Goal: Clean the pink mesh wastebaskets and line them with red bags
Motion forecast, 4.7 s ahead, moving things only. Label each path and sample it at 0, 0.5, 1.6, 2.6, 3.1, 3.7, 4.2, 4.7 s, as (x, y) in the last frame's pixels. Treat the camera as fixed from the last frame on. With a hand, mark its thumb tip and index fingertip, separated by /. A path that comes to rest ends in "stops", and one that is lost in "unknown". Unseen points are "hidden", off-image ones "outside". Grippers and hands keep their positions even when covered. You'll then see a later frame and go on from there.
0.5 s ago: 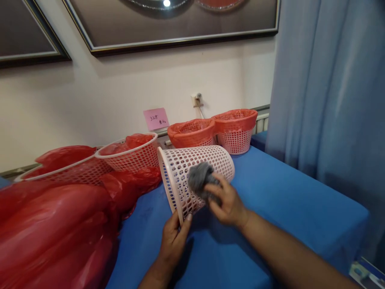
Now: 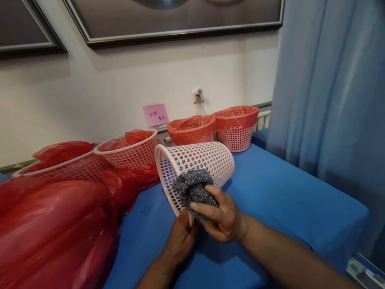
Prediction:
pink mesh wastebasket: (192, 172) (192, 173) (197, 170) (186, 178) (188, 176) (187, 176) (189, 174) (183, 178)
gray cleaning cloth: (194, 191) (204, 185) (195, 192) (225, 175) (221, 178) (225, 177) (193, 197) (209, 178)
right hand: (206, 220)/(192, 208) (213, 206)/(205, 187) (209, 209)/(198, 195) (224, 175)/(225, 160) (222, 179)/(221, 165) (225, 175)/(223, 162) (208, 220)/(194, 207) (216, 198)/(210, 181)

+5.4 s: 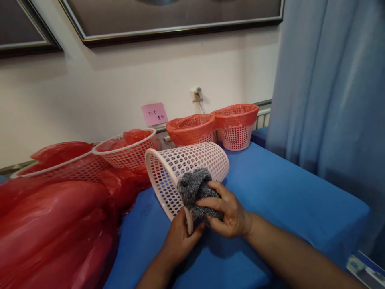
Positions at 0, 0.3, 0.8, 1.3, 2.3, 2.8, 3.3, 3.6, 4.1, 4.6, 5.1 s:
gray cleaning cloth: (197, 193) (226, 177) (209, 183) (212, 177) (217, 167) (229, 171) (193, 201) (233, 170) (229, 175) (196, 196) (196, 197)
left hand: (203, 222)/(202, 204) (194, 216)/(198, 200) (200, 221)/(204, 203) (202, 221)/(205, 202) (197, 231)/(208, 214) (196, 228)/(210, 206) (204, 222)/(206, 205) (205, 224)/(209, 203) (203, 227)/(209, 204) unknown
right hand: (211, 222)/(195, 210) (225, 173)/(224, 162) (214, 192)/(210, 176) unknown

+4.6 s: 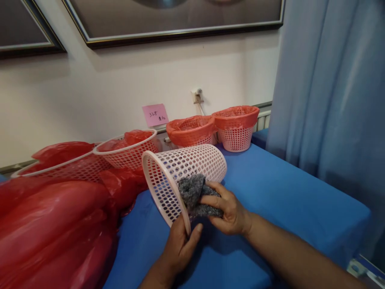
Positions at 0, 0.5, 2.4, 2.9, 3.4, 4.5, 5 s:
gray cleaning cloth: (197, 196) (198, 197) (198, 193) (199, 185) (193, 196) (229, 178) (231, 177)
right hand: (212, 212)/(200, 197) (211, 216)/(201, 197) (212, 221)/(197, 206) (212, 205)/(202, 188) (210, 216)/(196, 201) (226, 174)/(225, 160) (229, 172)/(228, 160)

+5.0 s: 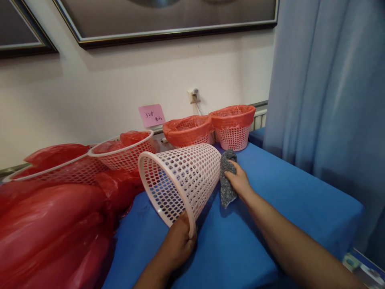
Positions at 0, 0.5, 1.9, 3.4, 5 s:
pink mesh wastebasket: (181, 181) (182, 176) (188, 174) (184, 178) (183, 180)
gray cleaning cloth: (228, 177) (196, 194) (197, 169) (231, 170) (202, 183)
left hand: (195, 229)/(206, 204) (200, 222)/(200, 207) (192, 222)/(201, 204) (197, 224)/(205, 204) (207, 239)/(206, 206)
right hand: (225, 172)/(224, 160) (210, 219)/(193, 204) (204, 189)/(195, 171) (228, 165)/(226, 155) (217, 201)/(206, 186)

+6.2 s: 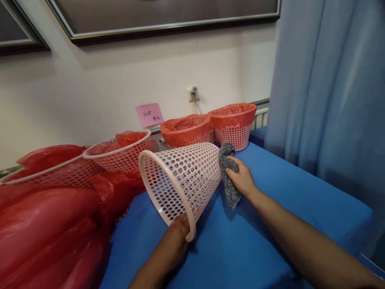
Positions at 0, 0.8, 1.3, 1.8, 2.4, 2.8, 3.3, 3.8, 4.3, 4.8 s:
pink mesh wastebasket: (181, 181) (180, 182) (179, 183) (169, 186) (175, 185) (183, 177) (180, 182) (186, 178) (182, 178) (179, 182)
gray cleaning cloth: (229, 173) (230, 172) (221, 174) (192, 201) (210, 174) (188, 211) (222, 171) (184, 218) (196, 193) (210, 173)
left hand: (195, 228)/(209, 210) (193, 239)/(199, 212) (197, 232)/(207, 209) (191, 240)/(184, 210) (192, 244)/(201, 213) (197, 235)/(199, 219) (197, 228)/(201, 210) (183, 228)/(187, 219) (195, 229)/(201, 215) (199, 226)/(206, 211)
right hand: (225, 171)/(222, 158) (228, 168)/(225, 157) (223, 177)/(217, 163) (209, 230)/(190, 218) (216, 195)/(206, 178) (209, 241)/(191, 228) (225, 172)/(223, 158) (206, 240)/(188, 228) (208, 219)/(195, 201) (214, 192)/(207, 174)

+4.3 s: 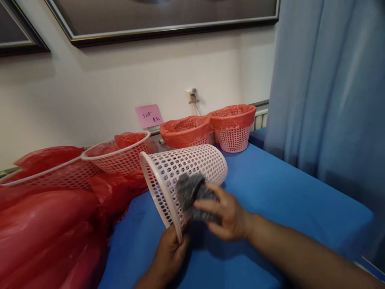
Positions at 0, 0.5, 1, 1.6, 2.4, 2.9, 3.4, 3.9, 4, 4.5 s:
pink mesh wastebasket: (181, 180) (178, 184) (180, 185) (183, 180) (176, 184) (180, 182) (172, 189) stops
gray cleaning cloth: (196, 196) (209, 175) (226, 176) (189, 212) (219, 181) (192, 209) (205, 186) (226, 180) (221, 182) (223, 185)
left hand: (194, 232)/(200, 218) (198, 229)/(205, 213) (195, 234)/(200, 215) (192, 229)/(195, 216) (191, 233)/(197, 209) (198, 240)/(197, 214) (196, 246)/(202, 216) (194, 241)/(196, 218) (195, 240)/(198, 214) (195, 244)/(203, 218)
right hand: (207, 222)/(194, 204) (214, 194)/(206, 176) (225, 175)/(222, 162) (208, 239)/(188, 231) (219, 181)/(214, 166) (209, 238)/(192, 223) (215, 207)/(203, 190) (224, 173)/(222, 163) (221, 180)/(217, 166) (220, 179)/(216, 167)

